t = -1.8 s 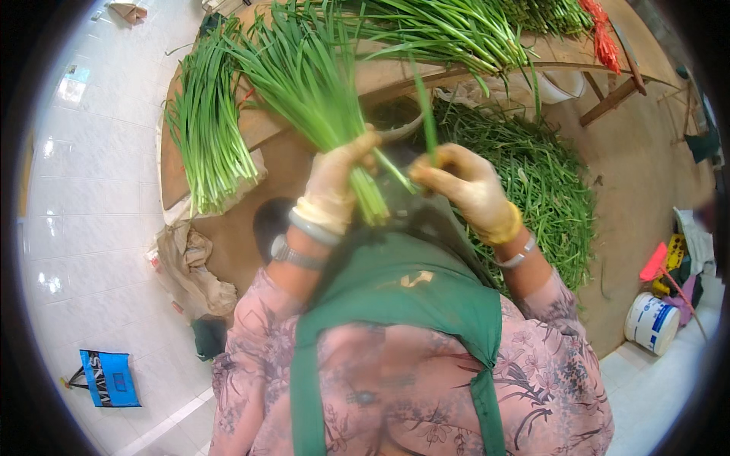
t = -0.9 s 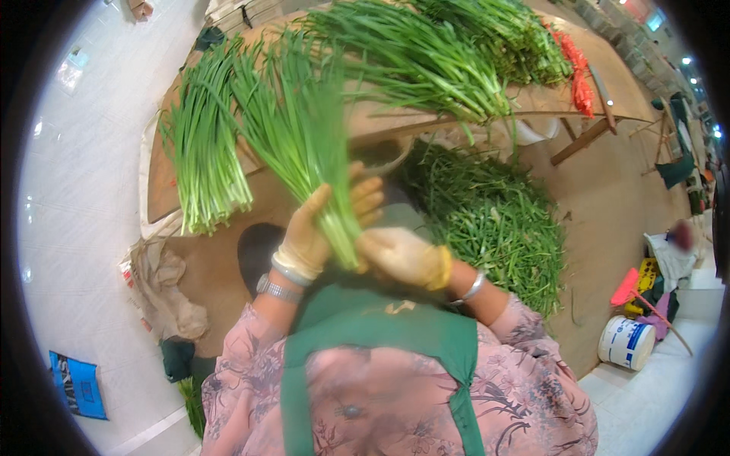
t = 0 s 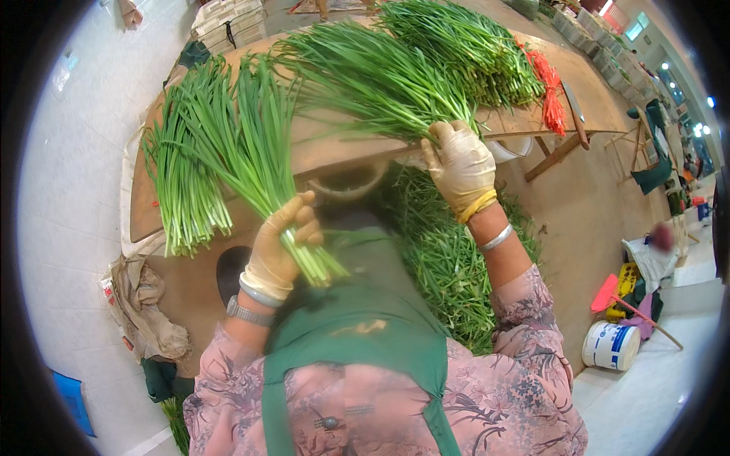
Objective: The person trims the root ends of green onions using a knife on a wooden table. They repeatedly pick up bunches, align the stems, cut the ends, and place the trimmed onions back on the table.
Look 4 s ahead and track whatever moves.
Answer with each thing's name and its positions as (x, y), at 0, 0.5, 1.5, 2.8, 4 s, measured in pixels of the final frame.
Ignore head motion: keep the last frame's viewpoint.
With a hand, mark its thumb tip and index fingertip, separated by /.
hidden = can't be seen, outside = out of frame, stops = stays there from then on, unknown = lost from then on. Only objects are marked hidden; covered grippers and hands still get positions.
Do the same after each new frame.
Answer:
thick bunch of green onions: (258, 169) (273, 171) (260, 175) (287, 179) (270, 179)
left hand: (293, 200)/(310, 194) (310, 204)/(325, 196) (286, 194)/(303, 182) (333, 211)/(336, 202) (295, 202)/(320, 184)
right hand: (426, 141)/(439, 139) (415, 152)/(423, 148) (365, 167)/(383, 166) (360, 233)/(366, 230) (441, 130)/(456, 120)

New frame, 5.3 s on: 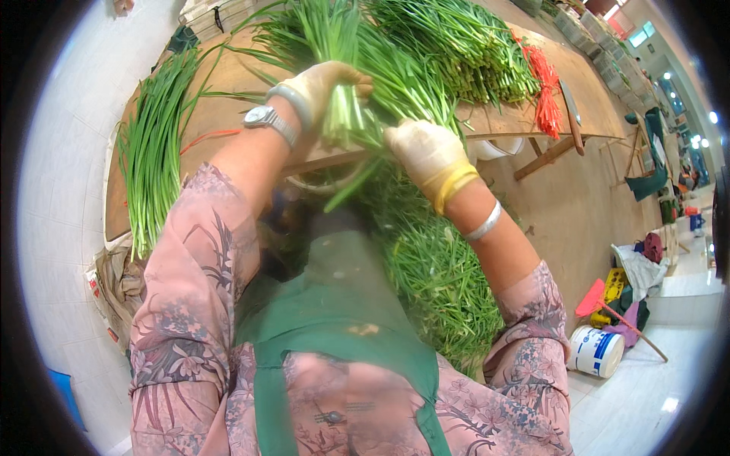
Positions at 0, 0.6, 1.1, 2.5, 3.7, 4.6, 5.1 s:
thick bunch of green onions: (333, 48) (309, 66) (229, 192) (228, 208) (124, 57) (154, 170) (150, 168)
left hand: (356, 76)/(365, 80) (331, 70)/(347, 70) (283, 219)/(294, 205) (267, 238)/(288, 220) (244, 85)/(244, 52) (174, 154)/(146, 134) unknown
right hand: (404, 146)/(398, 146) (453, 217)/(453, 194) (349, 215)/(354, 206) (325, 301)/(332, 298) unknown

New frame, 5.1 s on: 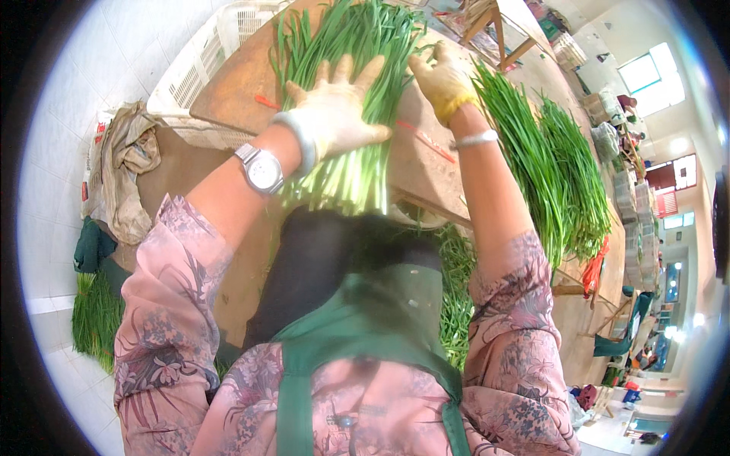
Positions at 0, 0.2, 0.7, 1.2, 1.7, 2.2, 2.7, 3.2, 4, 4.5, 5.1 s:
thin bunch of green onions: hidden hidden hidden hidden (509, 256) (454, 257) (451, 225) (469, 249) (459, 203) (452, 209) (447, 204)
right hand: (412, 54)/(425, 48) (387, 86)/(381, 78) (466, 183)/(468, 156) (518, 245)/(515, 247) (497, 306)/(498, 297) (471, 310)/(457, 309) (537, 272)/(543, 268) (479, 318)/(469, 315) (510, 305)/(509, 301) (500, 272)/(499, 267) (463, 314)/(462, 315)

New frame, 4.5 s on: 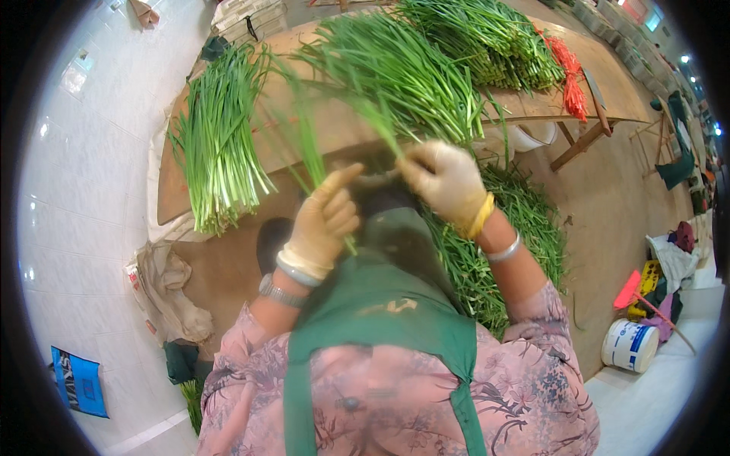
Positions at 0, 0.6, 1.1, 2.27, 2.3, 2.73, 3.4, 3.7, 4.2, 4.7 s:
thin bunch of green onions: (310, 154) (315, 152) (305, 159) (303, 144) (303, 143) (283, 152) (366, 147) (353, 143) (327, 146) (310, 132)
left hand: (333, 173)/(359, 168) (337, 168)/(353, 168) (316, 172)/(339, 168) (325, 166)/(345, 167) (316, 164)/(335, 165) (310, 164)/(329, 159) (397, 178)/(401, 187) (396, 179)/(407, 181) (372, 177)/(380, 177) (369, 167)/(376, 165)
right hand: (404, 166)/(408, 162) (417, 228)/(423, 230) (408, 145)/(413, 148) (418, 183)/(423, 181) (433, 165)/(438, 162) (458, 111)/(463, 114) (413, 204)/(416, 208) (437, 195)/(420, 194) (463, 235)/(465, 220) (409, 213)/(404, 213)

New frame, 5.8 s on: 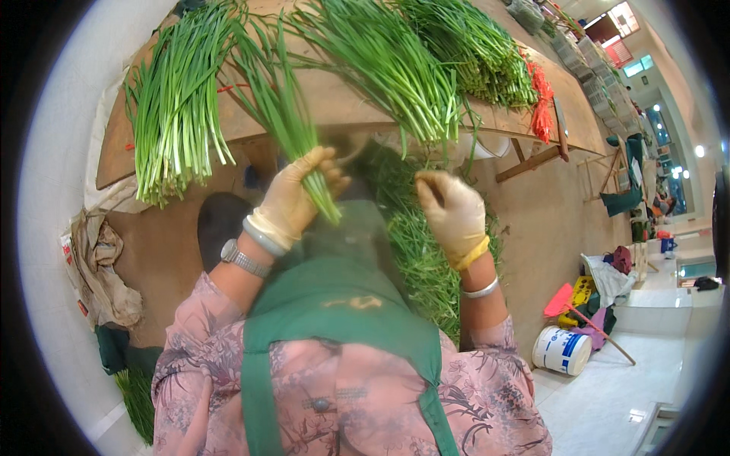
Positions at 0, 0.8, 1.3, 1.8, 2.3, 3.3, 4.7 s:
thin bunch of green onions: (287, 120) (299, 132) (284, 128) (286, 118) (282, 114) hidden hidden
left hand: (316, 147)/(332, 151) (332, 165)/(351, 159) (316, 158)/(333, 159) (319, 150)/(337, 147) (314, 153)/(329, 148) unknown
right hand: (419, 187)/(423, 175) (356, 201)/(360, 193) (416, 254)/(421, 251) (389, 148)/(388, 141) (346, 206)/(350, 207) unknown

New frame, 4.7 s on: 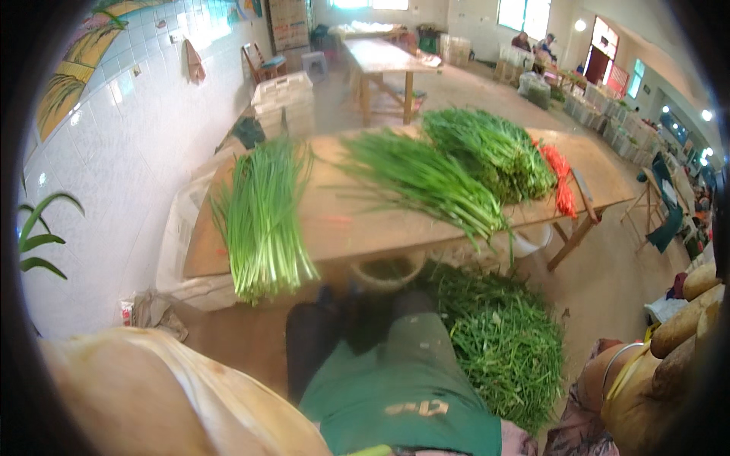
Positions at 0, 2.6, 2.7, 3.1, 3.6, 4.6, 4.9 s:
thin bunch of green onions: (40, 234) hidden hidden (362, 233) (370, 246) (380, 241) (373, 239)
right hand: (584, 330)/(582, 318) (626, 315)/(608, 265) (639, 253)/(616, 209) (477, 216)/(488, 215) (438, 288)/(432, 296) (465, 314)/(462, 310) (422, 305)/(423, 309)

